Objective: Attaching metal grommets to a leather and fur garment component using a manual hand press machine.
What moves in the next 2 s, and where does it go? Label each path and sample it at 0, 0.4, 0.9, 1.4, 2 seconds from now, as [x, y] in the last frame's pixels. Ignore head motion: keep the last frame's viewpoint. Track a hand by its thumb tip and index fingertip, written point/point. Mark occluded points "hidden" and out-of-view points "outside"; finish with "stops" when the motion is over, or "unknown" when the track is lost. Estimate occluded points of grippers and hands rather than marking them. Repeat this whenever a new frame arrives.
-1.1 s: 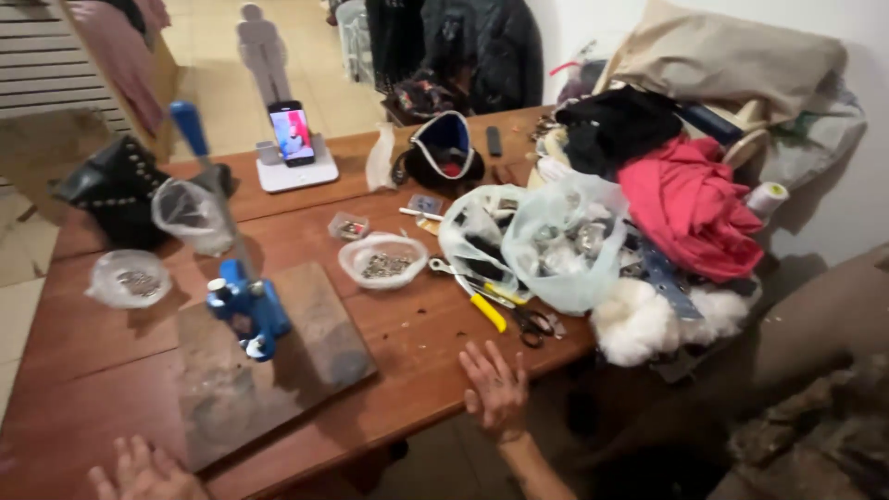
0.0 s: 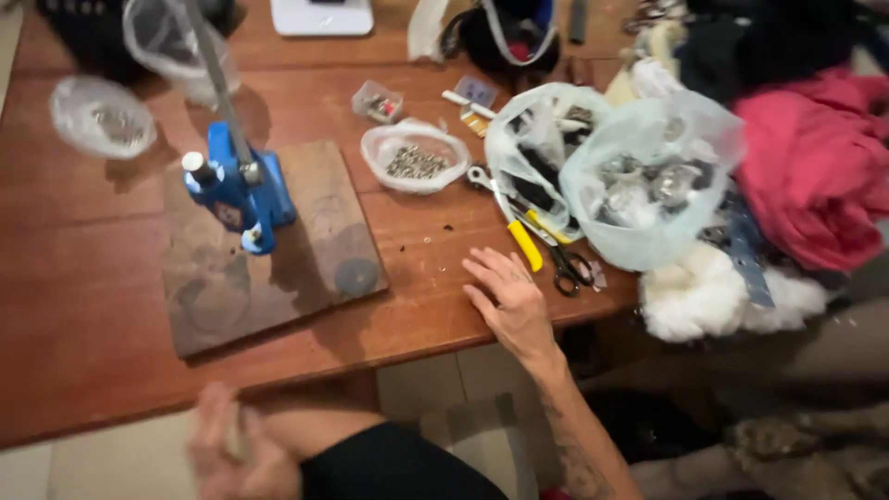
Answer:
left hand: [247, 417]/[226, 393] [404, 376]/[405, 365] [454, 374]/[459, 372] [431, 358]/[445, 349] [402, 361]/[417, 354]
right hand: [471, 292]/[471, 263] [503, 229]/[493, 229] [407, 207]/[419, 235] [531, 238]/[500, 270] [381, 332]/[402, 352]

